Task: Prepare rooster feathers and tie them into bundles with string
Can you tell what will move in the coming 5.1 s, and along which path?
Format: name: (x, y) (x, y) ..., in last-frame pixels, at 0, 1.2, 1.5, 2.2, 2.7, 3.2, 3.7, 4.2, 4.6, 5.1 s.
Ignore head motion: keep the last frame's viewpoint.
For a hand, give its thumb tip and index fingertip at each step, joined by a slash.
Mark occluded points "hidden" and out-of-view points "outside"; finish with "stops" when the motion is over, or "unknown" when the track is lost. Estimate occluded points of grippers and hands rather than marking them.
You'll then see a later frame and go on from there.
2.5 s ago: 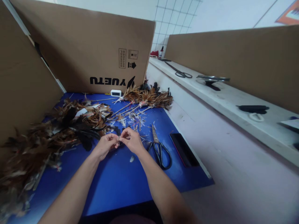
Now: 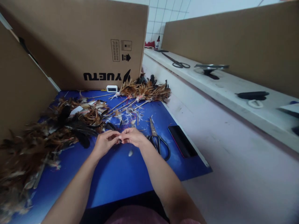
small bundle of black feathers: (114, 129) (115, 127) (115, 126) (117, 127) (117, 127) (117, 127) (117, 127) (118, 125) stops
left hand: (120, 138)/(121, 135) (119, 136)/(120, 136) (119, 135)/(119, 136) (119, 134)/(118, 138) (120, 134)/(119, 137) (119, 134)/(117, 134) (120, 135)/(118, 136) (119, 134)/(118, 136) (116, 135)/(117, 136) (114, 135)/(115, 135)

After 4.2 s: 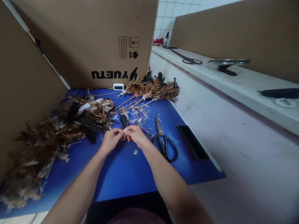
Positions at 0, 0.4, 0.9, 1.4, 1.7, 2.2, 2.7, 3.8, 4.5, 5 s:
small bundle of black feathers: (124, 122) (124, 122) (124, 121) (125, 120) (126, 119) (124, 115) (120, 115) (127, 115) stops
left hand: (125, 132)/(124, 133) (122, 133)/(122, 133) (120, 132)/(121, 133) (119, 130)/(119, 131) (118, 129)/(118, 129) (116, 130)/(117, 130) (120, 133)/(122, 133) (125, 132)/(123, 135) (125, 132)/(123, 137) (125, 132)/(123, 134)

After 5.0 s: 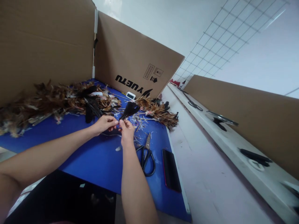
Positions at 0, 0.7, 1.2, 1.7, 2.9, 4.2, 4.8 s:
small bundle of black feathers: (128, 111) (126, 111) (126, 111) (125, 110) (126, 115) (126, 114) (117, 113)

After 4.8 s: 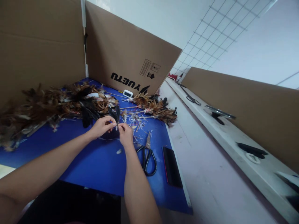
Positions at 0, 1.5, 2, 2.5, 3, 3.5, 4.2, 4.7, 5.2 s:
small bundle of black feathers: (115, 115) (111, 119) (113, 120) (115, 122) (111, 129) (114, 124) (116, 121) (114, 120) (111, 118)
right hand: (119, 126)/(117, 127) (118, 127)/(115, 128) (116, 126)/(114, 128) (115, 126)/(115, 126) (112, 127)/(114, 126) (115, 125)/(115, 126) (129, 128)/(123, 131) (117, 124)/(115, 126) (117, 125)/(114, 126)

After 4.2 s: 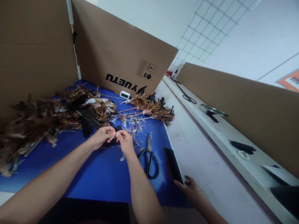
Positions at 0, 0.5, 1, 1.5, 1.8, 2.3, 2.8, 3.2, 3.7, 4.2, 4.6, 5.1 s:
small bundle of black feathers: (117, 130) (115, 128) (111, 126) (111, 126) (116, 124) (121, 127) (122, 127) (123, 127) stops
right hand: (132, 137)/(125, 140) (118, 132)/(116, 134) (118, 133)/(116, 135) (117, 133)/(116, 131) (118, 134)/(118, 133) (118, 134)/(118, 134) (119, 133)/(118, 132) (118, 134)/(117, 133) stops

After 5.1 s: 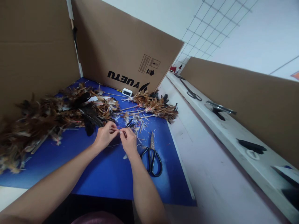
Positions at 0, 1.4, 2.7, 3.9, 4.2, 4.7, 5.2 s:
small bundle of black feathers: (127, 126) (127, 125) (125, 122) (123, 116) (123, 115) (119, 112) (118, 110)
pink and white string pieces: hidden hidden hidden (137, 122) (137, 122) (134, 124) (126, 131)
left hand: (118, 131)/(116, 129) (118, 129)/(115, 128) (117, 129)/(115, 129) (122, 132)/(120, 133) (120, 129)/(118, 129) (114, 124)/(113, 124) (112, 122)/(111, 122)
right hand: (122, 132)/(119, 132) (123, 132)/(122, 132) (123, 130)/(121, 130) (122, 131)/(119, 132) (130, 129)/(128, 127) (137, 120)/(139, 120) (130, 126)/(128, 128)

